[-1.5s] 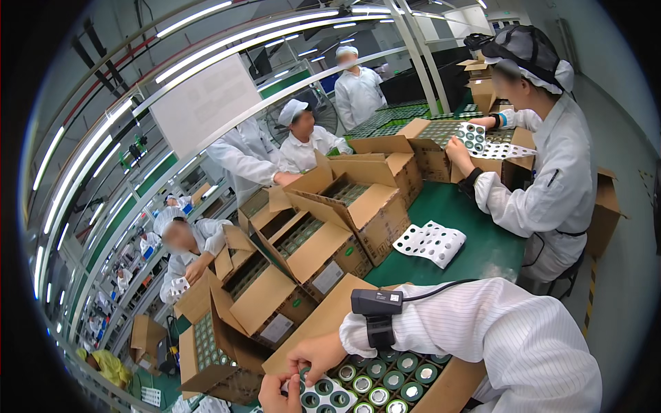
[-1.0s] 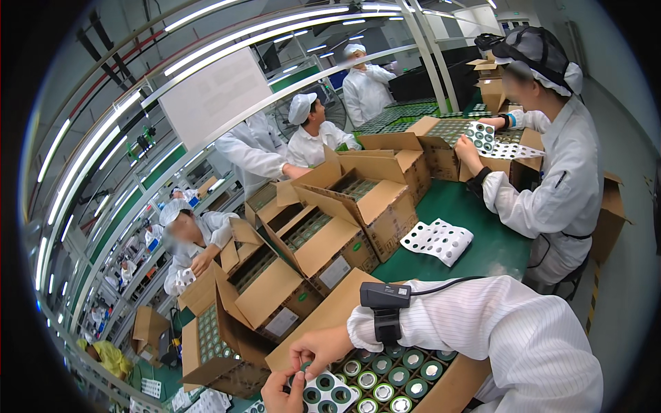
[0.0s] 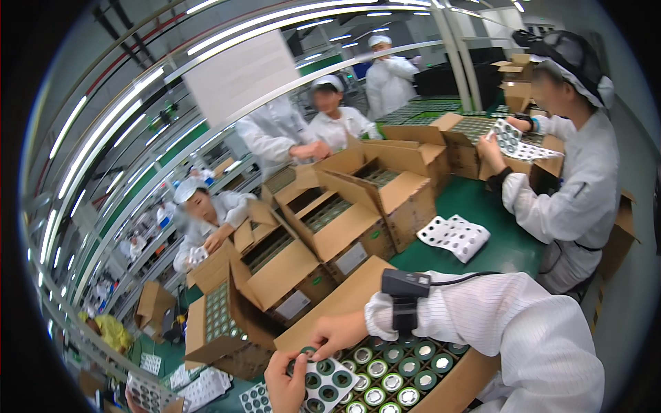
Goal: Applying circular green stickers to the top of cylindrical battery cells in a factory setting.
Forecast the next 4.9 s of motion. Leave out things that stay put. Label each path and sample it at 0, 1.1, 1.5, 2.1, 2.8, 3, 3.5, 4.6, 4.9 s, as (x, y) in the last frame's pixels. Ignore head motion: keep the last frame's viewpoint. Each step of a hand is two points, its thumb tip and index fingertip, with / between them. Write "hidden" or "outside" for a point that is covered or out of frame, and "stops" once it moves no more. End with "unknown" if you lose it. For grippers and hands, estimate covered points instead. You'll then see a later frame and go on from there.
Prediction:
white backing sheet of green ring stickers: (324, 384) (327, 375) (330, 377) (334, 388) (335, 391) (335, 388) (330, 390) (328, 393) (334, 395)
green ring sticker: (308, 354) (313, 342) (314, 344) (324, 350) (326, 357) (327, 354) (316, 350) (312, 348) (321, 351)
left hand: (300, 356)/(301, 358) (305, 346)/(307, 344) (303, 348)/(310, 344) (313, 353)/(319, 352) (317, 355)/(320, 356) (318, 354)/(320, 357) (313, 354)/(316, 353) (307, 352)/(311, 360) (314, 355)/(316, 362)
right hand: (318, 361)/(333, 356) (333, 337)/(324, 335) (330, 342)/(326, 340) (319, 337)/(321, 335) (318, 351)/(318, 344) (320, 352)/(322, 344) (313, 347)/(317, 341) (310, 344)/(315, 339) (321, 347)/(327, 342)

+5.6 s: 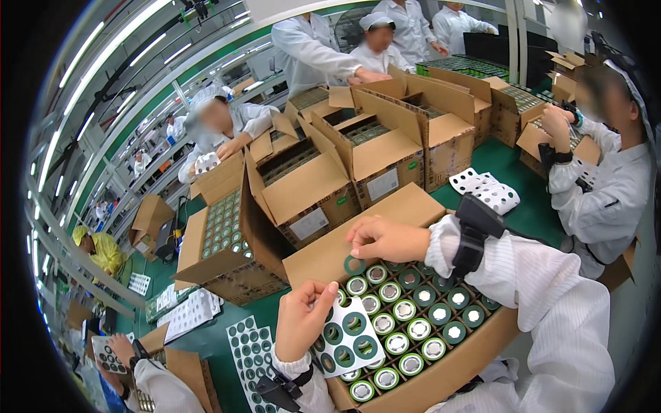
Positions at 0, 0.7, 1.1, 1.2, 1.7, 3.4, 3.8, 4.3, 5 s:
green ring sticker: (354, 264) (376, 273) (378, 272) (376, 272) (371, 266) (377, 273) stops
left hand: (334, 289)/(330, 297) (345, 319)/(334, 311) (345, 318)/(334, 311) (343, 317)/(333, 310) (343, 317)/(329, 312) (350, 320)/(337, 311) (350, 322)/(337, 314) unknown
right hand: (354, 257)/(359, 254) (373, 263)/(382, 261) (375, 263)/(384, 259) (374, 261)/(383, 257) (372, 256)/(380, 256) (380, 265)/(389, 263) stops

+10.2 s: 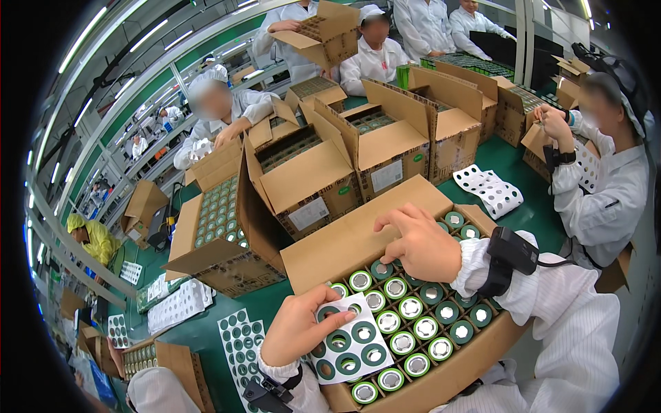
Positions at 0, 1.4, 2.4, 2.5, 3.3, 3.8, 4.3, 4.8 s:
white backing sheet of green ring stickers: (346, 340) (347, 340) (326, 313) (328, 309) (329, 316) (328, 316) (271, 313) (273, 314)
green ring sticker: (382, 268) (382, 268) hidden hidden hidden hidden (358, 278) (359, 278)
left hand: (352, 315)/(337, 307) (354, 316)/(339, 306) (303, 279)/(298, 272) (310, 284)/(304, 273) (314, 287)/(307, 282) (311, 288)/(304, 282) (237, 289)/(234, 282) (239, 292)/(235, 285)
right hand: (399, 257)/(390, 262) (403, 259)/(401, 267) (347, 292)/(338, 270) (351, 286)/(340, 267) (355, 289)/(353, 280) (352, 283)/(357, 278) (363, 263)/(371, 264) (363, 268)/(372, 268)

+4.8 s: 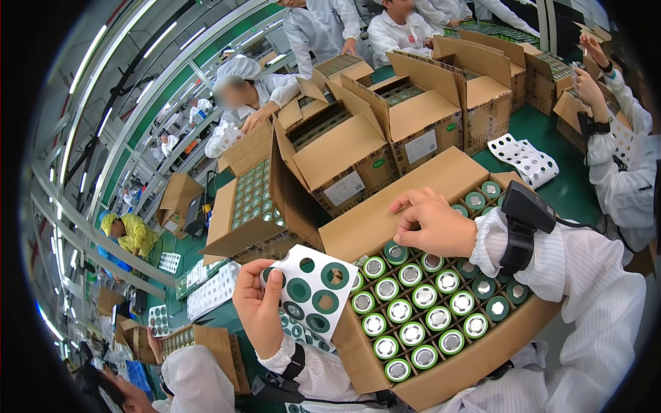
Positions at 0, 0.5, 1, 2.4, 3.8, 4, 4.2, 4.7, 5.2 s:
white backing sheet of green ring stickers: (309, 291) (309, 291) (309, 292) (313, 293) (336, 293) (333, 293) (333, 295) (361, 297) (353, 298)
left hand: (275, 270)/(271, 264) (278, 271)/(271, 265) (277, 271)/(272, 265) (281, 270)/(276, 265) (309, 264)/(304, 257) (308, 263)/(303, 257) (309, 264)/(304, 257) (352, 266)/(345, 256) (338, 268)/(330, 259)
right hand: (399, 242)/(408, 241) (400, 243)/(410, 243) (401, 242)/(411, 243) (406, 241)/(413, 243) (416, 248)/(407, 250) (411, 251)/(405, 246) (409, 256)/(401, 243) (407, 253)/(403, 243) (406, 251)/(403, 244)

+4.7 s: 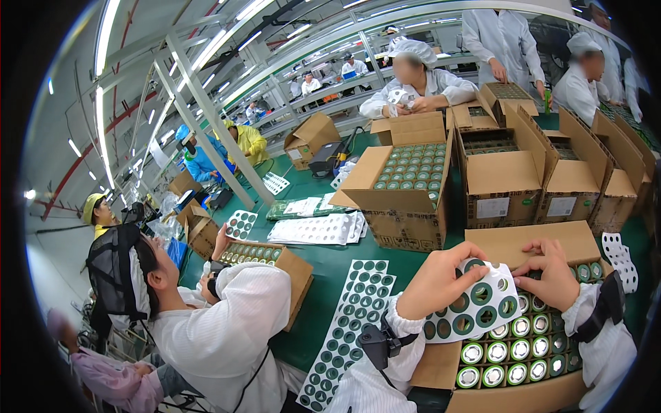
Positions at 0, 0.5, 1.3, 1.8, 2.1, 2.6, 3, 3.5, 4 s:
white backing sheet of green ring stickers: (473, 303) (468, 300) (465, 298) (461, 296) (459, 295) (460, 294) (456, 292) (450, 293) (443, 293)
left hand: (484, 272)/(479, 262) (473, 269)/(468, 258) (468, 266)/(463, 257) (464, 263)/(459, 254) (461, 262)/(457, 253) (459, 262)/(454, 253) (453, 259)/(449, 249) (443, 262)/(440, 252) (441, 260)/(437, 252)
right hand: (517, 286)/(519, 277) (518, 285)/(519, 278) (517, 286)/(521, 279) (521, 283)/(519, 277) (519, 287)/(520, 278) (518, 285)/(520, 278) (514, 295)/(518, 285) (511, 295)/(524, 288) (505, 297)/(519, 293)

